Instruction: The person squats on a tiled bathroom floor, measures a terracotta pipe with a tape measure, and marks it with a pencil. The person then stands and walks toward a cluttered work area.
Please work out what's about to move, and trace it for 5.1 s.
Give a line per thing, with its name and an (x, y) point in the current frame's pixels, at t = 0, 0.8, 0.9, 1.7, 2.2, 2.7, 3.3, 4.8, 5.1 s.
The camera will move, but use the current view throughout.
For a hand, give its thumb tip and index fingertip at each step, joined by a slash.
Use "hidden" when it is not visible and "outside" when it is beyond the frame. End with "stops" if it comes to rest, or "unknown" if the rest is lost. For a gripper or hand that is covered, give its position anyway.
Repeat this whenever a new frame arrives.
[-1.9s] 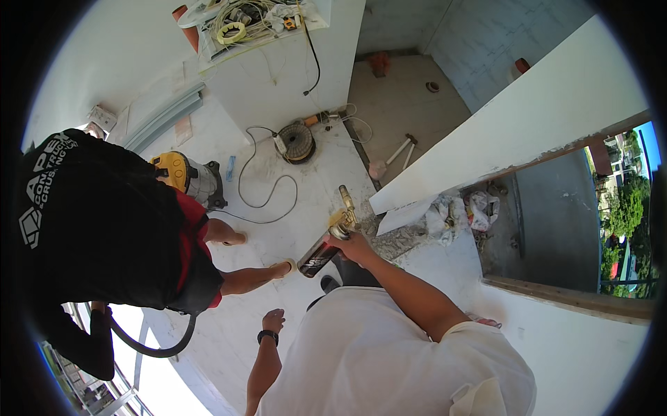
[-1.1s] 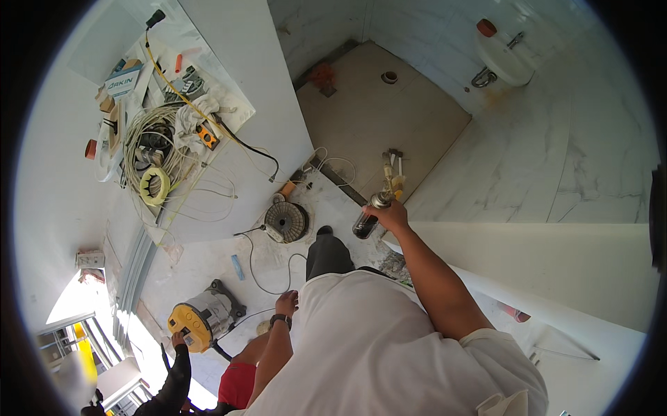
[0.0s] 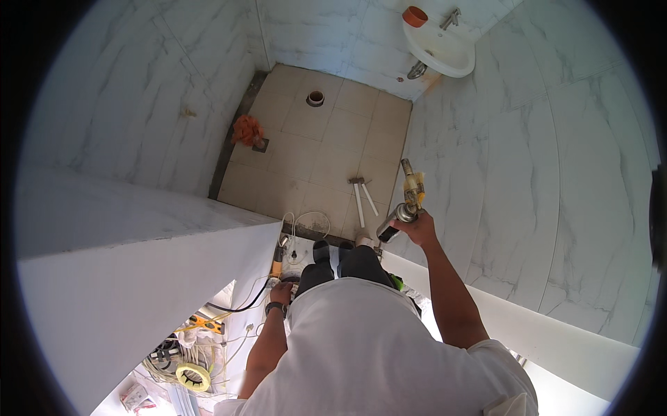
butane torch with gas canister: (399, 219) (390, 215) (390, 212) (398, 192) (375, 137) (370, 111) (384, 127) (382, 153) (357, 143)
yellow-handled paintbrush: (419, 190) (408, 190) (409, 190) (417, 171) (387, 117) (374, 93) (387, 110) (398, 141) (380, 136)
left hand: (291, 284)/(288, 283) (295, 299)/(288, 296) (296, 297)/(289, 294) (304, 229)/(297, 231) (263, 150)/(257, 150) (223, 147)/(221, 150) (246, 160)/(242, 167) (235, 127)/(232, 136) (224, 109)/(219, 115)
right hand: (392, 222)/(401, 216) (385, 213)/(393, 208) (385, 211)/(393, 207) (399, 183)/(406, 187) (364, 145)/(382, 134) (364, 117)/(375, 107) (379, 131)/(388, 124) (372, 153)/(388, 155) (346, 139)/(367, 146)

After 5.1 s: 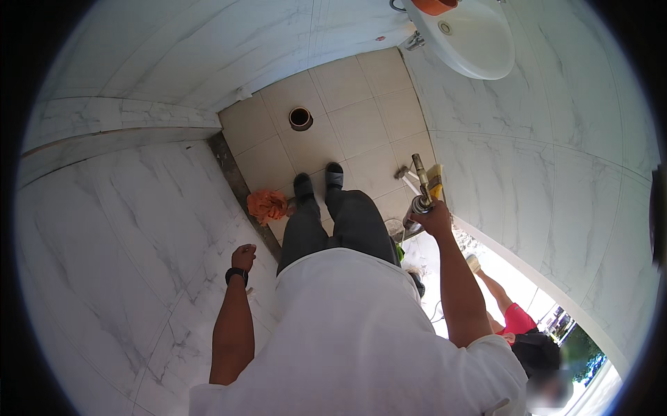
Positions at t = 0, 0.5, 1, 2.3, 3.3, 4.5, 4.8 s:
butane torch with gas canister: (419, 208) (422, 221) (429, 211) (447, 190) (419, 188) (431, 295) (429, 228)
yellow-handled paintbrush: (436, 184) (442, 203) (450, 190) (460, 170) (435, 160) (456, 202) (461, 214)
left hand: (254, 245)/(251, 246) (266, 229)/(264, 229) (244, 181)/(243, 178) (302, 229)/(296, 229) (270, 250)/(267, 250) (226, 173)/(225, 173) (293, 185)/(289, 186)
right hand: (410, 218)/(426, 198) (411, 228)/(430, 216) (419, 218)/(439, 203) (442, 198)/(451, 187) (411, 196)/(428, 178) (435, 285)/(444, 294) (422, 230)/(437, 227)

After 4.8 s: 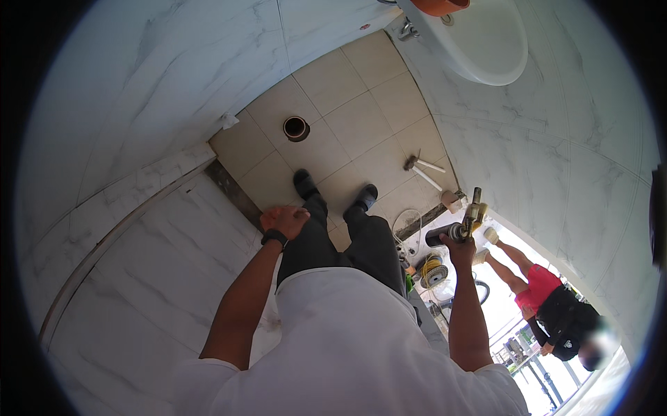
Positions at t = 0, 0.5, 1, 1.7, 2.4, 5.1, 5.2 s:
butane torch with gas canister: (448, 234) (380, 176) (344, 152) (339, 133) (335, 114) (347, 94) (347, 94)
yellow-handled paintbrush: (477, 216) (382, 149) (358, 134) (355, 107) (349, 88) (364, 123) (364, 123)
short terracotta-colored pipe ring: (440, 5) hidden hidden hidden hidden (312, 41) (291, 61)
left hand: (307, 216)/(303, 215) (350, 273)/(352, 268) (328, 217)/(322, 209) (266, 142)/(263, 132) (296, 135)/(287, 121) (275, 126)/(264, 116) (275, 126)/(265, 117)
right hand: (441, 239)/(456, 231) (373, 193)/(382, 168) (344, 157)/(354, 151) (345, 138)/(356, 124) (335, 115)/(341, 104) (310, 84)/(304, 82) (310, 84)/(304, 82)

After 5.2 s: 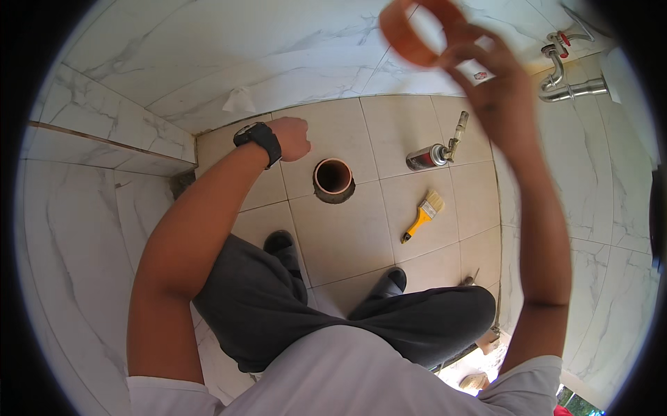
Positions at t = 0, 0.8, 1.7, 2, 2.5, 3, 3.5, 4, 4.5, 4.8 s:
short terracotta-colored pipe ring: (421, 31) (336, 184) (335, 182) (333, 183) (334, 183) (334, 182) (333, 182) (333, 184) (333, 183) (331, 179)
left hand: (313, 151)/(300, 134) (308, 152)/(292, 131) (320, 176)/(317, 170) (316, 181)/(317, 170) (319, 178)/(320, 169) (322, 170)/(319, 167) (321, 175)/(318, 169) (321, 178)/(317, 171) (334, 187)/(329, 157) (332, 206)/(331, 155)
right hand: (455, 68)/(454, 53) (343, 203)/(348, 202) (344, 202)/(357, 169) (342, 202)/(352, 170) (344, 202)/(352, 170) (347, 199)/(353, 169) (351, 192)/(351, 167) (351, 180)/(347, 172) (351, 179)/(346, 174) (354, 183)/(354, 169)

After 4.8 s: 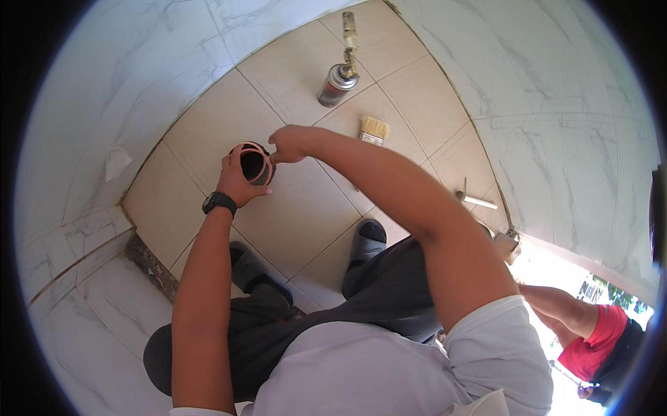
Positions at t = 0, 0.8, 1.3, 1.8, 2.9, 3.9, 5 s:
green tape measure: hidden (442, 312) (498, 186) (283, 165) (375, 214) (326, 234) (323, 233)
right hand: (273, 159)/(270, 144) (439, 323)/(429, 298) (496, 207)/(480, 173) (284, 179)/(290, 155) (356, 206)/(362, 207) (321, 229)/(324, 227) (321, 229)/(324, 228)

